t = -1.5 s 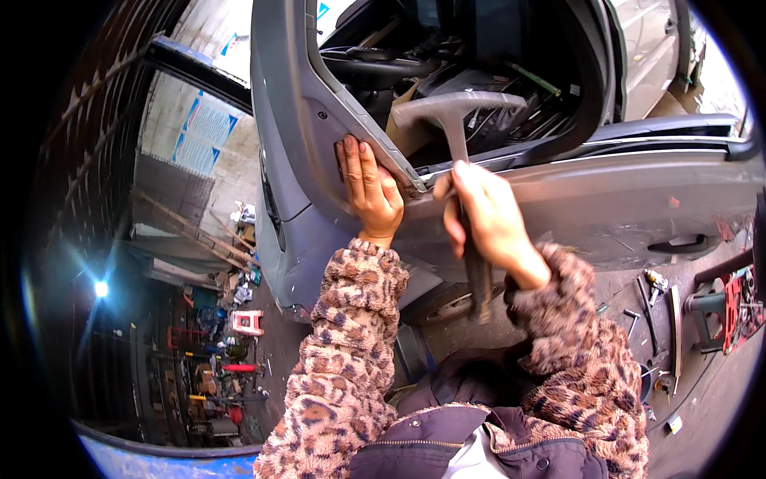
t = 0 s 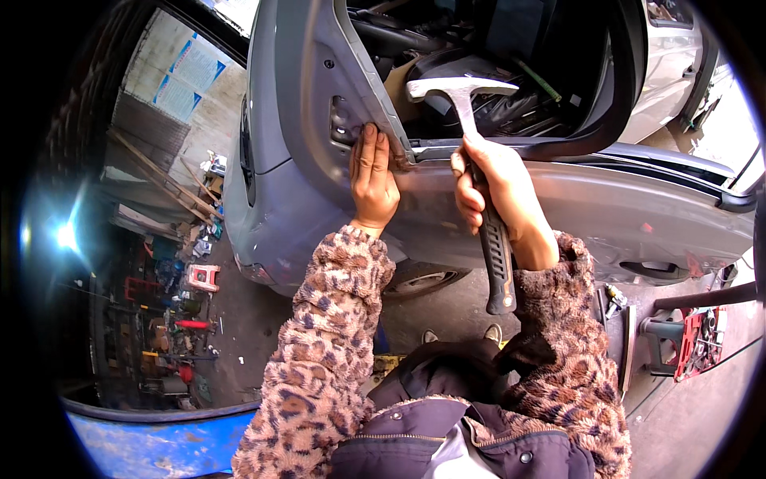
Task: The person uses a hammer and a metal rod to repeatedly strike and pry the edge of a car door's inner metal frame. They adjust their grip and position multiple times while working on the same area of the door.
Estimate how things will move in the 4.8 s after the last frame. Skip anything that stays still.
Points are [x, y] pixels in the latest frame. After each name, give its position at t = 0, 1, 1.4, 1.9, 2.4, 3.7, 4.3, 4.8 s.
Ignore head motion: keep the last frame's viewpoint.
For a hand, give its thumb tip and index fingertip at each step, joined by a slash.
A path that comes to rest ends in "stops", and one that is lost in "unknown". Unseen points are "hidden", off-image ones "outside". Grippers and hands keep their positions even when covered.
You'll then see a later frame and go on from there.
steel hammer with black grip: [479, 177] [413, 252] [486, 206] [522, 200] [522, 193] [521, 203] [530, 234] [532, 206]
left hand: [380, 162]/[382, 133] [390, 180]/[396, 159] [394, 181]/[403, 160] [402, 157]/[391, 156] [392, 143]/[383, 159] [407, 152]/[387, 165] [416, 160]/[397, 165] [409, 155]/[389, 161]
right hand: [468, 134]/[460, 170] [417, 228]/[429, 228] [468, 191]/[468, 198] [502, 156]/[487, 167] [499, 154]/[483, 163] [499, 163]/[488, 178] [516, 242]/[525, 223] [513, 184]/[511, 185]

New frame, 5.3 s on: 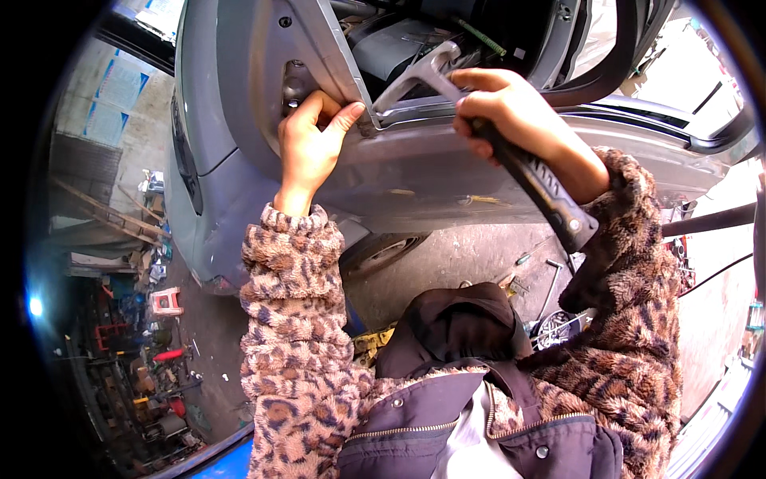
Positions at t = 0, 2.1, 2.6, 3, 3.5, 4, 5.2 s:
steel hammer with black grip: [491, 132] [479, 170] [493, 160] [479, 174] [502, 145] [481, 161] [487, 144]
right hand: [460, 105]/[444, 79] [468, 126]/[456, 81] [479, 110]/[467, 60] [466, 130]/[450, 76] [488, 99]/[466, 48] [478, 143]/[462, 82] [473, 134]/[466, 85]

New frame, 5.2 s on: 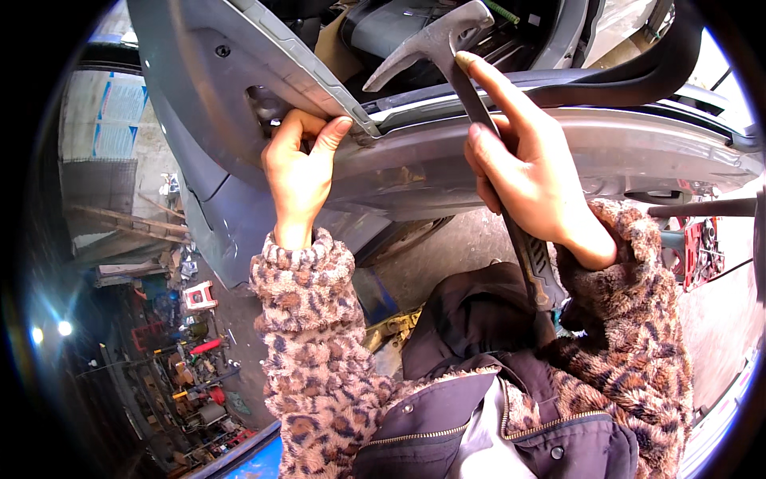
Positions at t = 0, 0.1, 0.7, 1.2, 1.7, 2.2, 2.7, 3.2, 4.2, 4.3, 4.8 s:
steel hammer with black grip: [493, 150] [485, 163] [474, 141] [429, 197] [385, 210] [435, 202] [462, 200] [460, 192] [461, 195] [459, 195] [429, 210]
left hand: [347, 118]/[325, 132] [345, 119]/[323, 134] [345, 125]/[324, 133] [333, 137]/[317, 140] [345, 135]/[331, 127] [399, 261]/[437, 244] [475, 254]/[492, 258] [483, 259]/[494, 268] [489, 256]/[496, 256] [489, 257]/[495, 257] [431, 270]/[443, 282]
right hand: [476, 140]/[464, 78] [471, 139]/[459, 76] [462, 145]/[460, 70] [421, 215]/[437, 146] [375, 218]/[378, 156] [421, 171]/[410, 137] [444, 166]/[421, 156] [452, 162]/[454, 121] [447, 165]/[434, 135] [446, 165]/[434, 134] [421, 169]/[417, 147]

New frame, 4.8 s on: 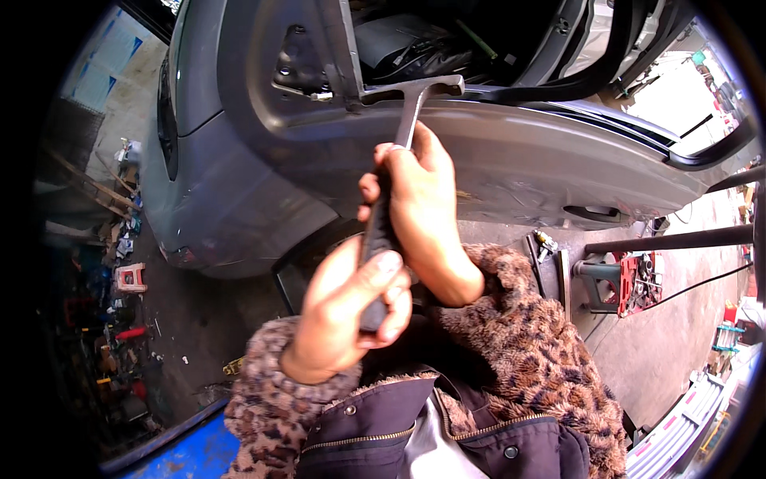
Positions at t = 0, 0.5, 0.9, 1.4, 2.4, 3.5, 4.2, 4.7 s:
steel hammer with black grip: [390, 186] [390, 175] [396, 180] [384, 185] [445, 222] [452, 277] [443, 227] [435, 177]
left hand: [386, 248]/[395, 268] [386, 216]/[401, 243] [395, 220]/[413, 240] [393, 246]/[402, 251] [354, 151]/[332, 108] [355, 145]/[339, 113] [344, 129]/[319, 106] [328, 95]/[314, 82]
right hand: [388, 145]/[388, 126] [395, 129]/[388, 131] [397, 133]/[391, 132] [371, 144]/[371, 137] [435, 232]/[440, 188] [442, 285]/[451, 245] [447, 230]/[432, 205] [447, 189]/[431, 163]

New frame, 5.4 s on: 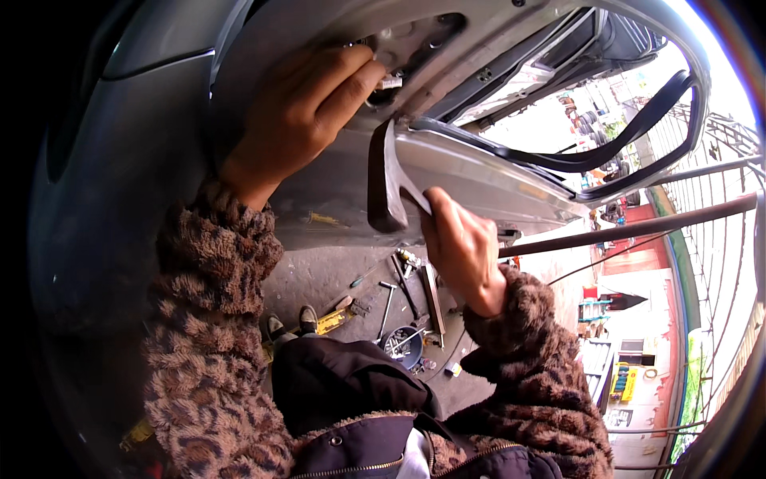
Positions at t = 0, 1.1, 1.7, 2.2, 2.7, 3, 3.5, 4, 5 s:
steel hammer with black grip: [419, 201] [410, 205] [389, 301] [342, 311] [347, 309] [337, 308] [362, 289] [394, 291] [404, 268]
left hand: [361, 83]/[380, 64] [355, 93]/[373, 75] [358, 114]/[350, 96] [312, 109]/[290, 86] [314, 93]/[270, 62] [321, 121]/[278, 82] [337, 143]/[295, 109] [338, 147]/[302, 116] [340, 130]/[312, 105]
right hand: [429, 216]/[433, 207] [424, 216]/[433, 214] [383, 304]/[394, 293] [342, 318]/[343, 302] [348, 318]/[343, 307] [338, 312]/[332, 298] [358, 300]/[350, 285] [374, 290]/[365, 280] [409, 259]/[389, 262]

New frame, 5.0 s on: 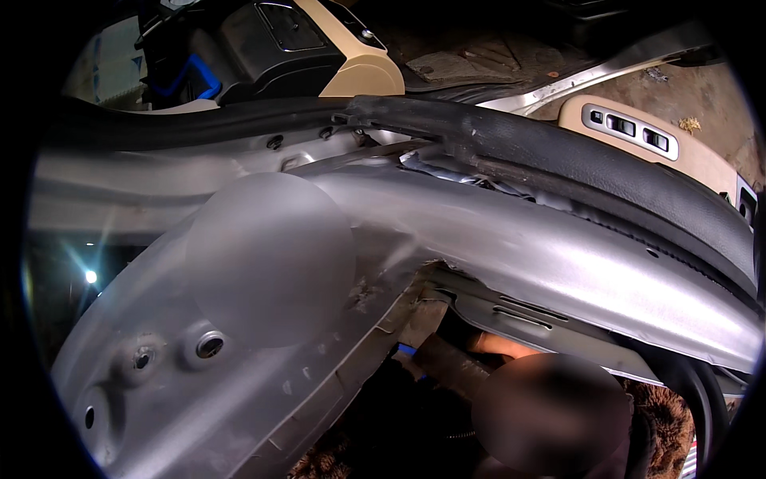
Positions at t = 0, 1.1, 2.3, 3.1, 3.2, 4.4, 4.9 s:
steel hammer with black grip: [467, 374] [536, 356] [528, 271] [494, 276] [500, 267] [473, 282] [374, 287]
left hand: [361, 294]/[319, 280] [369, 257]/[340, 249] [452, 76]/[435, 77] [430, 93]/[410, 90] [434, 92]/[416, 88] [363, 255]/[370, 218] [338, 225]/[388, 194]
right hand: [476, 370]/[472, 353] [504, 372]/[483, 351] [519, 244]/[514, 214] [462, 256]/[468, 249] [467, 249]/[472, 242] [447, 291]/[484, 255] [375, 316]/[398, 285]

